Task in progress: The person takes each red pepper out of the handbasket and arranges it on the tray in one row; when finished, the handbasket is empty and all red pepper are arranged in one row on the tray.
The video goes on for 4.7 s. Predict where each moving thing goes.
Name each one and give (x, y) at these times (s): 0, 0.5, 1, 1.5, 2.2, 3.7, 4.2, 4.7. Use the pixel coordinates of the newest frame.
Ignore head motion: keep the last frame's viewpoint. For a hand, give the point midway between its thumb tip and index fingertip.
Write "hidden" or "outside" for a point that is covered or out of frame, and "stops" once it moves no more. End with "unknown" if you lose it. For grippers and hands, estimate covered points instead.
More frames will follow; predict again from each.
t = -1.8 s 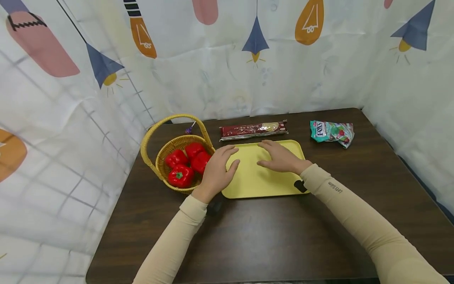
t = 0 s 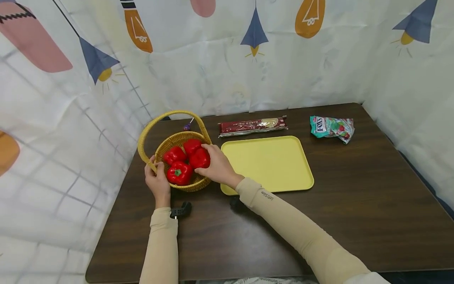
red bell pepper: (200, 159) (199, 158) (202, 153) (216, 149) (231, 150) stops
right hand: (190, 158) (189, 157) (195, 150) (211, 144) (225, 148) stops

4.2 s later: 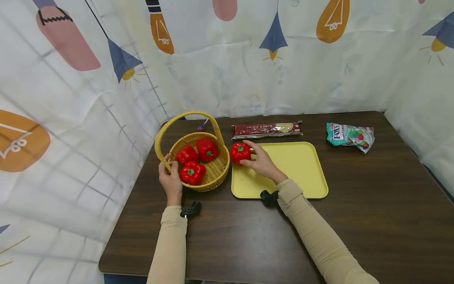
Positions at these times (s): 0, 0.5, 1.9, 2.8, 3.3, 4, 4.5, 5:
red bell pepper: (192, 174) (192, 174) (192, 174) (192, 174) (191, 174) (193, 173) (197, 171) (206, 165)
right hand: (235, 152) (237, 150) (222, 150) (186, 166) (182, 171) (186, 174) (190, 172) (202, 165)

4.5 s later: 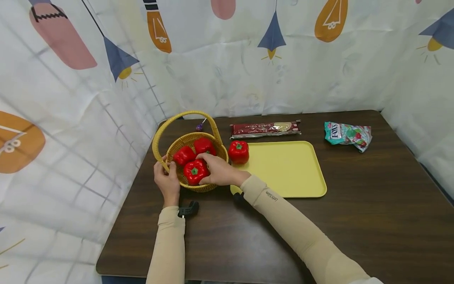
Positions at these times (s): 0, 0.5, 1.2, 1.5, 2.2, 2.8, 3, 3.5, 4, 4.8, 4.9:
red bell pepper: (196, 171) (205, 165) (239, 155) (253, 151) (264, 150) (262, 152) stops
right hand: (189, 172) (201, 165) (235, 153) (249, 148) (261, 146) (259, 149) (259, 149) (258, 150) (258, 151) (271, 139) (269, 139)

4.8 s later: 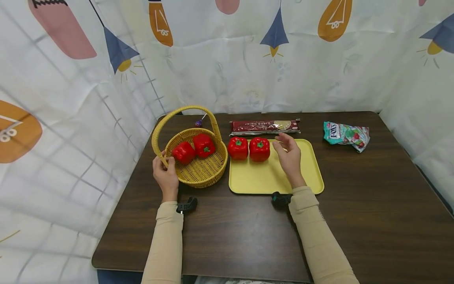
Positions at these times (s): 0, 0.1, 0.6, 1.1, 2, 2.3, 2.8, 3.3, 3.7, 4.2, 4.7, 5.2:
red bell pepper: (204, 145) (204, 145) (204, 145) (204, 145) (201, 142) (200, 143) (198, 145) (197, 144) (197, 143) (198, 145) (209, 148) (224, 151)
right hand: (271, 137) (270, 136) (225, 141) (194, 151) (190, 141) (190, 142) (189, 146) (188, 143) (188, 143) (191, 142) (201, 145) (219, 147)

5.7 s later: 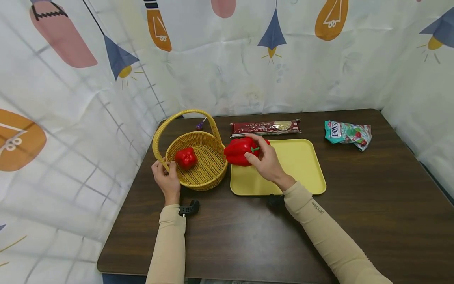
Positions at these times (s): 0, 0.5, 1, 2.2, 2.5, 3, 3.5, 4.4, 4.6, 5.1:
red bell pepper: (241, 151) (260, 143) (282, 136) (287, 147) (285, 149) (284, 149) stops
right hand: (238, 145) (258, 139) (281, 130) (280, 142) (277, 144) (279, 144) (278, 145) (279, 140) (279, 135) (252, 139)

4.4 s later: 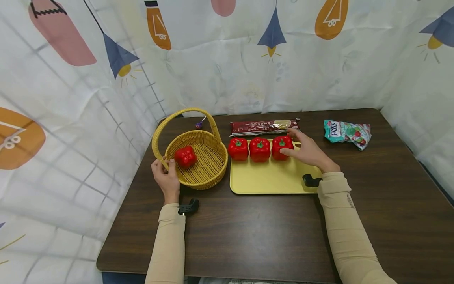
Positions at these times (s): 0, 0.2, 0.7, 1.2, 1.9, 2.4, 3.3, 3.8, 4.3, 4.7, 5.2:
red bell pepper: (185, 157) (185, 157) (185, 157) (185, 157) (185, 157) (185, 156) (185, 155) (185, 157) (186, 157) (186, 155) (197, 150)
right hand: (279, 139) (279, 134) (251, 138) (206, 161) (185, 161) (177, 156) (177, 154) (180, 157) (177, 157) (178, 154) (188, 149)

